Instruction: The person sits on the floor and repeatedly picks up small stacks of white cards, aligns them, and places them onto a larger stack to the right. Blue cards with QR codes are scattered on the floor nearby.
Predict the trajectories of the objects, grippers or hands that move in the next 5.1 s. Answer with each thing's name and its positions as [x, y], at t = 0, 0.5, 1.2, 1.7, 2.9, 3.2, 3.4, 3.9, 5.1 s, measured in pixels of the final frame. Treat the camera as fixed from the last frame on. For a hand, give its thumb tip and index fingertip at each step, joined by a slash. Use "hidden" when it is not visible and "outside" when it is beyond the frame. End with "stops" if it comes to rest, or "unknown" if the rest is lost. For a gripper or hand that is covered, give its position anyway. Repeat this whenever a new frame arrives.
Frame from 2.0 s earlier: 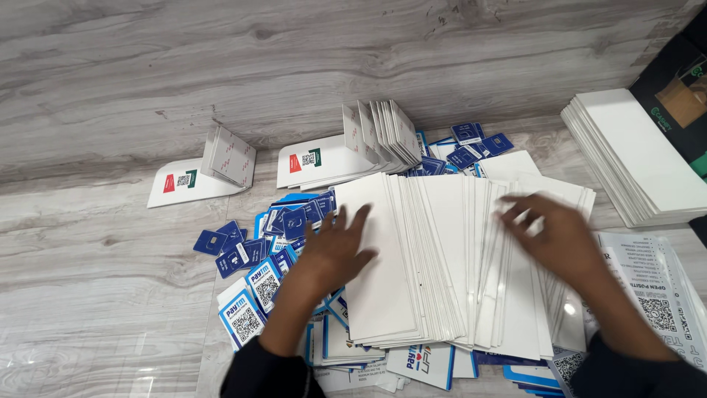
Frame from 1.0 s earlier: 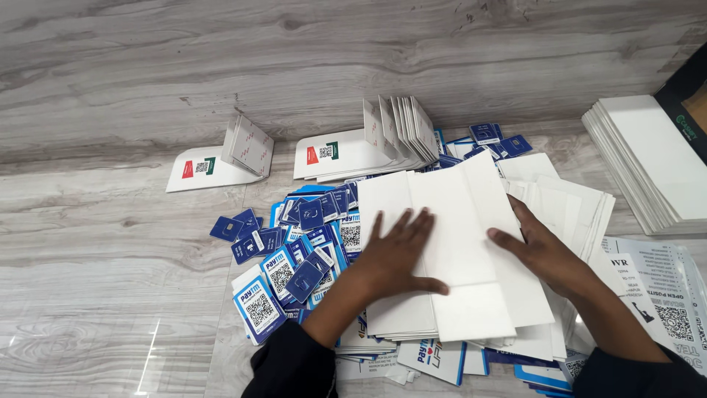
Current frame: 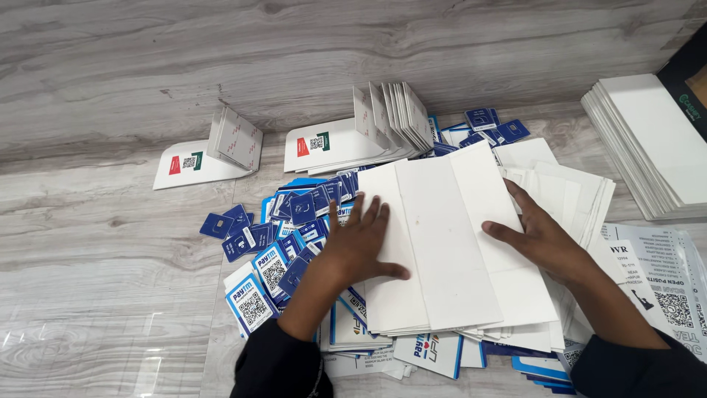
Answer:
small stack of white cards: [470, 238] [480, 234] [478, 231] [484, 207] [517, 209] [452, 174] [452, 174] [635, 92] [670, 128]
left hand: [408, 280]/[381, 205] [417, 286]/[396, 206] [418, 294]/[400, 207] [458, 233]/[412, 167] [462, 249]/[454, 197] [446, 234]/[421, 193] [451, 237]/[423, 196] [470, 263]/[479, 233] [472, 270]/[475, 242]
right hand: [484, 228]/[504, 184] [485, 235]/[504, 188] [479, 235]/[498, 194] [498, 212]/[528, 171] [508, 235]/[523, 202] [452, 259]/[508, 174] [447, 267]/[502, 177] [618, 179]/[671, 139] [670, 183]/[686, 173]

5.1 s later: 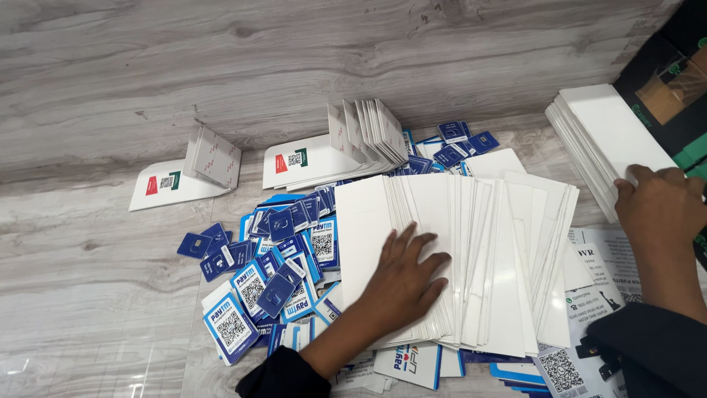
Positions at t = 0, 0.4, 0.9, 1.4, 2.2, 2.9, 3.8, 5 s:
small stack of white cards: hidden hidden [448, 244] [438, 243] [448, 250] [458, 242] [436, 252] [472, 205]
left hand: [446, 286]/[447, 257] [372, 316]/[357, 233] [422, 302]/[394, 222] [433, 294]/[402, 224] [432, 298]/[406, 218] [386, 314]/[369, 231] [434, 314]/[411, 230] [427, 254]/[413, 210]
right hand: [626, 189]/[639, 179] [487, 221]/[492, 212] [455, 243]/[459, 205] [455, 240]/[469, 202] [451, 244]/[471, 199] [464, 236]/[480, 199] [441, 247]/[466, 204] [469, 235]/[485, 189]

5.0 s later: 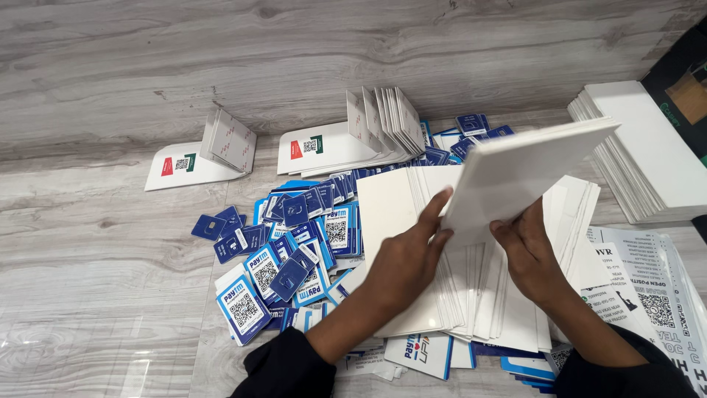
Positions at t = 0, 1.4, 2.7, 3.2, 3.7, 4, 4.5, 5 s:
small stack of white cards: [510, 186] [387, 219] [645, 125] [656, 126] [653, 136] stops
small stack of white cards: hidden hidden hidden hidden hidden [446, 245] [466, 241] [469, 242]
left hand: [452, 239]/[440, 195] [382, 231]/[353, 155] [471, 288]/[473, 251] [473, 286]/[474, 250] [396, 302]/[384, 235] [449, 305]/[431, 225] [464, 314]/[449, 228] [438, 297]/[419, 218]
right hand: [494, 224]/[512, 178] [435, 314]/[422, 228] [635, 178]/[675, 157] [634, 172]/[669, 152] [444, 255]/[453, 227] [453, 249]/[478, 204] [482, 234]/[491, 205] [477, 235]/[486, 204]

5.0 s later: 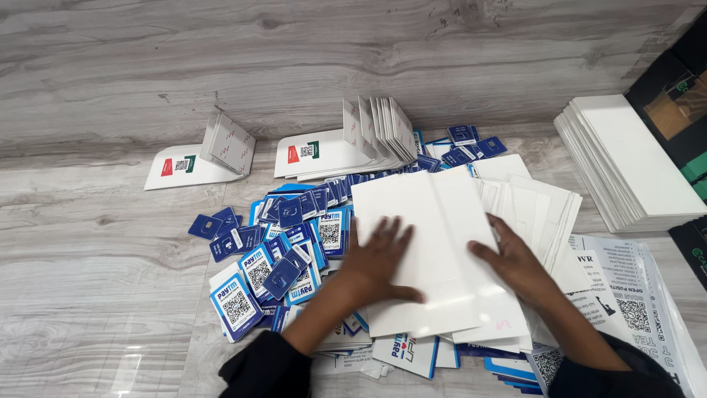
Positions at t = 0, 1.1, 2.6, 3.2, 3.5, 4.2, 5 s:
small stack of white cards: [458, 252] [459, 258] [438, 187] [389, 221] [380, 230] [544, 148] [625, 145]
left hand: [427, 305]/[410, 227] [449, 325]/[430, 241] [439, 224]/[421, 206] [400, 240]/[360, 136] [384, 224]/[351, 141] [443, 237]/[436, 186] [469, 283]/[469, 262]
right hand: [466, 245]/[476, 216] [463, 249]/[472, 224] [420, 290]/[470, 208] [410, 334]/[408, 244] [415, 338]/[406, 249] [542, 242]/[573, 191] [615, 197]/[652, 179]

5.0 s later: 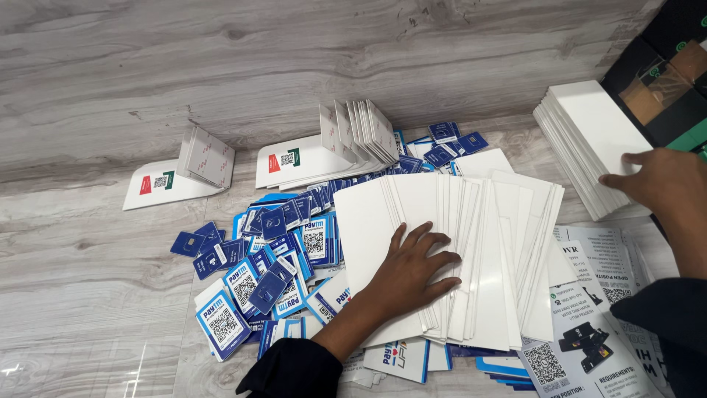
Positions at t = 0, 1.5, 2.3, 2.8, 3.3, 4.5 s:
left hand: [456, 284]/[455, 262] [412, 366]/[424, 287] [429, 341]/[435, 254] [438, 322]/[431, 239] [452, 322]/[436, 231] [435, 318]/[409, 224]
right hand: [598, 186]/[634, 166] [395, 243]/[393, 218] [450, 249]/[461, 212] [440, 246]/[461, 201] [448, 239]/[462, 201] [442, 229]/[462, 199]

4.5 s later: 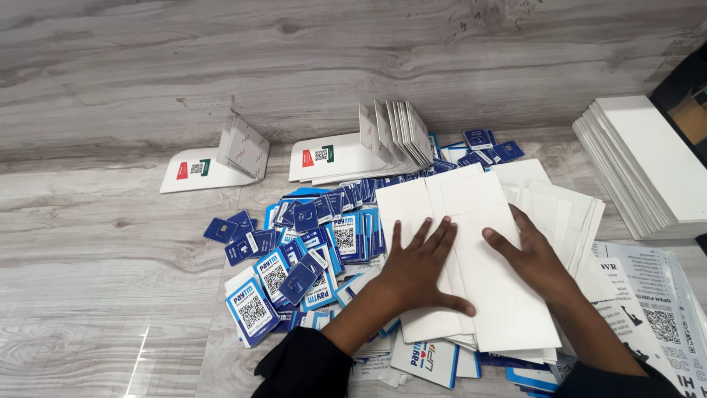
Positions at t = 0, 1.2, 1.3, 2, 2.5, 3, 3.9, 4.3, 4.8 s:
small stack of white cards: [492, 258] [502, 183] [508, 185] [613, 129] [684, 153] [674, 144] [677, 149] stops
small stack of white cards: hidden hidden hidden hidden hidden hidden [451, 254] [512, 258] [502, 266]
left hand: [471, 322]/[449, 226] [463, 230]/[452, 195] [471, 240]/[463, 203] [504, 272]/[503, 229] [490, 279]/[495, 257] [492, 279]/[497, 259] [438, 323]/[434, 233] [430, 310]/[418, 225] [487, 313]/[466, 228]
right hand: [482, 235]/[503, 207] [468, 261]/[529, 200] [459, 272]/[530, 198] [532, 232]/[612, 163] [661, 199]/[703, 173] [655, 188]/[687, 164] [453, 266]/[472, 218] [545, 258]/[544, 219] [519, 261]/[539, 227]

